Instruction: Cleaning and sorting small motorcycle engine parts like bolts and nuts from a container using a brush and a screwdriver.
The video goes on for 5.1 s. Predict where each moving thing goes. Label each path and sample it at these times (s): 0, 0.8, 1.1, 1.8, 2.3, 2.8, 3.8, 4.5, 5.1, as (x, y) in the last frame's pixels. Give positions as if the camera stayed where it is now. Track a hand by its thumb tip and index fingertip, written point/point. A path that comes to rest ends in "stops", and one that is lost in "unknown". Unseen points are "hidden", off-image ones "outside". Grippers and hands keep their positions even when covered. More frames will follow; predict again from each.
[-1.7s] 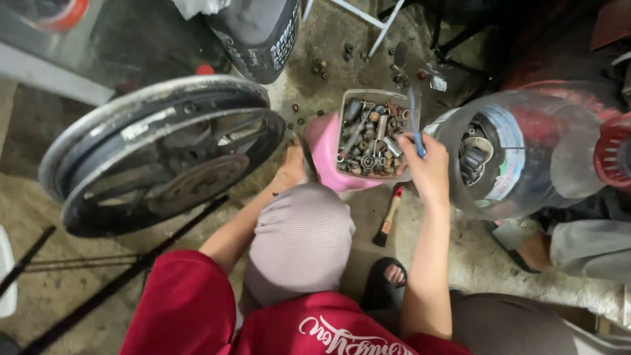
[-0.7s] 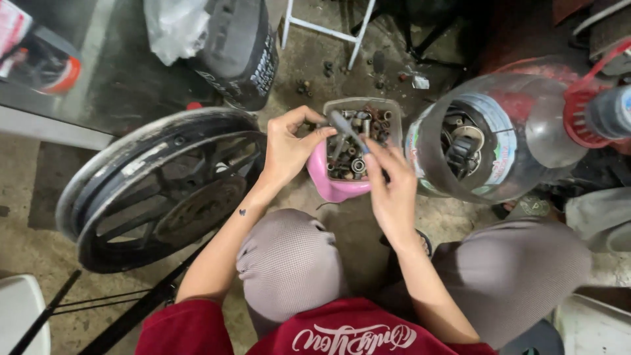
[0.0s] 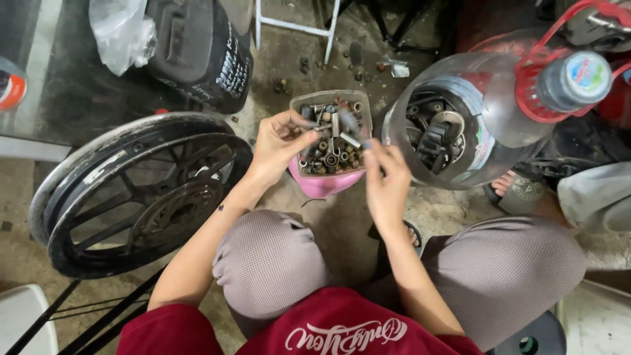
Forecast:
blue-gray toothbrush: (361, 138) (376, 135) (341, 167) (339, 166) (340, 166) (339, 166) (341, 167) (342, 166) (358, 144)
few small metal nuts and bushings: hidden hidden hidden hidden hidden hidden (268, 131) (276, 109) (311, 113)
left hand: (321, 135)/(314, 128) (272, 101)/(281, 87) (274, 141)/(274, 129) (270, 147)/(256, 132) (261, 145)/(254, 137) (264, 142)/(257, 138) (261, 126)/(267, 132) (287, 102)/(279, 98) (310, 114)/(314, 106)
right hand: (369, 154)/(368, 142) (376, 152)/(379, 139) (335, 183)/(343, 172) (336, 180)/(336, 173) (337, 180)/(338, 173) (337, 180)/(338, 173) (339, 179)/(340, 173) (339, 182)/(343, 168) (370, 150)/(362, 149)

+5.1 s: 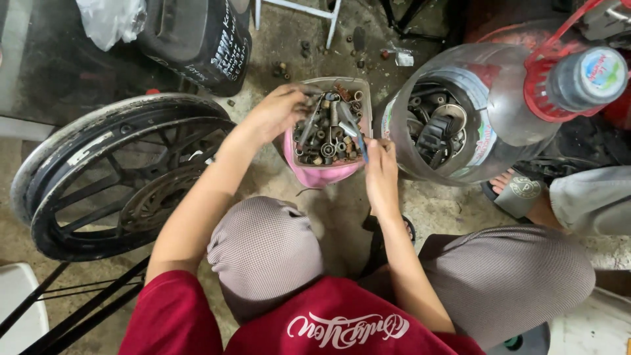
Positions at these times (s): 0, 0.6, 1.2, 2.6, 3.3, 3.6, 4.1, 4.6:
blue-gray toothbrush: (358, 135) (375, 128) (386, 107) (393, 112) (390, 114) (380, 117) (400, 111) (377, 127)
few small metal nuts and bushings: (311, 101) (333, 109) (329, 100) (334, 105) (344, 96) (342, 97) (342, 94) (329, 103)
left hand: (309, 102)/(313, 93) (327, 101)/(332, 106) (331, 99)/(335, 93) (342, 116)/(339, 110) (346, 86)/(350, 85) (343, 87)/(350, 88) (350, 91)/(350, 85) (353, 124)/(351, 100)
right hand: (369, 142)/(361, 141) (384, 139)/(384, 130) (391, 124)/(384, 121) (404, 125)/(395, 120) (401, 125)/(393, 119) (393, 128)/(382, 127) (404, 126)/(393, 130) (395, 134)/(391, 127)

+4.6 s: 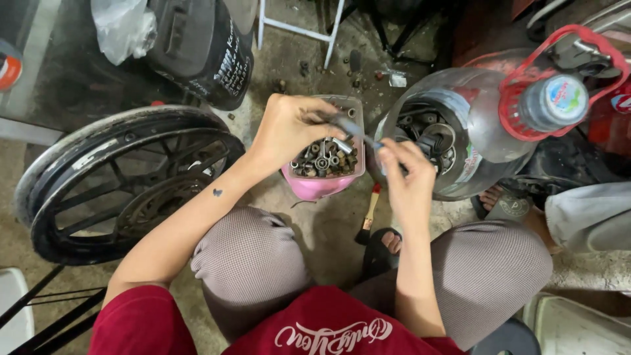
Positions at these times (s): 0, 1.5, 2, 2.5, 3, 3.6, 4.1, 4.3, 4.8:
blue-gray toothbrush: (369, 140) (366, 133) (364, 131) (357, 135) (356, 110) (389, 114) (384, 119) (381, 119) (364, 110)
few small metal nuts and bushings: (323, 116) (239, 117) hidden hidden hidden hidden hidden hidden hidden
few dark metal nuts: hidden hidden hidden (255, 102) (236, 67) (269, 125) (266, 130) (264, 109) (321, 105)
left hand: (346, 136)/(344, 115) (248, 118)/(239, 112) (260, 111)/(257, 99) (266, 104)/(260, 98) (256, 76)/(258, 62) (273, 132)/(273, 129) (269, 135)/(273, 138) (268, 108)/(266, 105) (332, 114)/(329, 93)
right hand: (385, 147)/(382, 141) (376, 142)/(373, 139) (373, 139)/(371, 136) (369, 142)/(365, 139) (369, 122)/(359, 133) (400, 127)/(391, 122) (395, 131)/(385, 129) (394, 131)/(384, 130) (380, 117)/(375, 109)

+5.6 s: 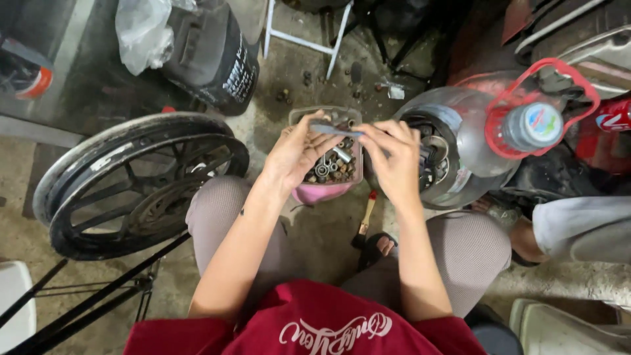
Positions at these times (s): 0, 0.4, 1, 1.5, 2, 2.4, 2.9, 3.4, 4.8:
blue-gray toothbrush: (346, 133) (357, 123) (408, 96) (392, 99) (387, 102) (391, 105) (393, 106) (390, 109) (394, 98)
few dark metal nuts: (321, 128) (322, 125) (297, 86) hidden hidden hidden hidden hidden hidden
handful of brass and dark metal rollers: (283, 96) (283, 96) hidden hidden (279, 85) (288, 57) (291, 56) hidden (334, 78)
left hand: (320, 109)/(330, 118) (315, 108)/(322, 117) (308, 95)/(307, 69) (284, 97)/(287, 90) (282, 92)/(286, 91) (286, 56)/(288, 49) (295, 43)/(296, 45) (315, 73)/(300, 79) (348, 44)/(347, 78)
right hand: (368, 131)/(363, 134) (368, 127)/(363, 128) (418, 111)/(407, 105) (402, 108)/(399, 102) (396, 111)/(393, 104) (399, 111)/(397, 107) (402, 114)/(400, 109) (399, 114)/(397, 112) (406, 116)/(394, 110)

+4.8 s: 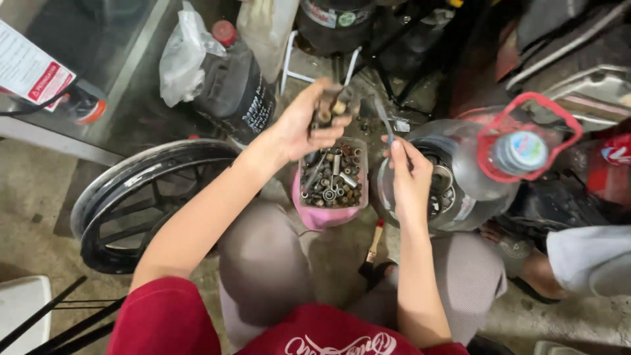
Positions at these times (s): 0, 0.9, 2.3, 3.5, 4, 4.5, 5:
blue-gray toothbrush: (387, 126) (358, 158) (383, 157) (397, 150) (389, 151) (364, 160) (388, 157)
handful of brass and dark metal rollers: (331, 106) (325, 167) (332, 168) (336, 166) (338, 166) (332, 157) (340, 158)
left hand: (344, 81)/(344, 108) (327, 144)/(322, 169) (332, 153)/(338, 165) (337, 146)/(338, 171) (341, 153)/(344, 160) (348, 154)/(342, 143) (356, 162)/(349, 147)
right hand: (398, 142)/(388, 136) (372, 162)/(366, 158) (395, 162)/(389, 159) (405, 158)/(401, 156) (402, 159)/(399, 154) (380, 166)/(376, 160) (395, 166)/(391, 159)

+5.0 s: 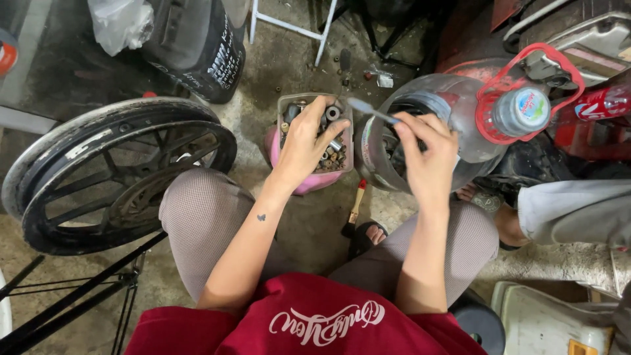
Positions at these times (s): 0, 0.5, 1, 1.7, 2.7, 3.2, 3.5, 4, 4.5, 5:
blue-gray toothbrush: (384, 116) (381, 117) (355, 131) (382, 116) (394, 112) (379, 113) (390, 111) (382, 112) (333, 132) (205, 150)
handful of brass and dark metal rollers: (328, 117) (330, 118) (319, 133) (324, 130) (322, 125) (314, 114) (326, 116) (310, 117) (282, 128) (134, 167)
left hand: (348, 123)/(339, 104) (345, 119)/(342, 109) (322, 112)/(326, 128) (331, 121)/(333, 114) (318, 103)/(327, 127) (326, 110)/(328, 108) (343, 123)/(332, 105) (330, 135)/(313, 115) (281, 114)/(292, 93) (132, 168)/(141, 142)
right hand: (392, 127)/(387, 119) (391, 126)/(388, 122) (378, 131)/(374, 126) (395, 124)/(390, 116) (407, 120)/(401, 114) (387, 124)/(382, 115) (395, 123)/(392, 120) (399, 120)/(394, 113) (351, 135)/(342, 126) (232, 148)/(217, 143)

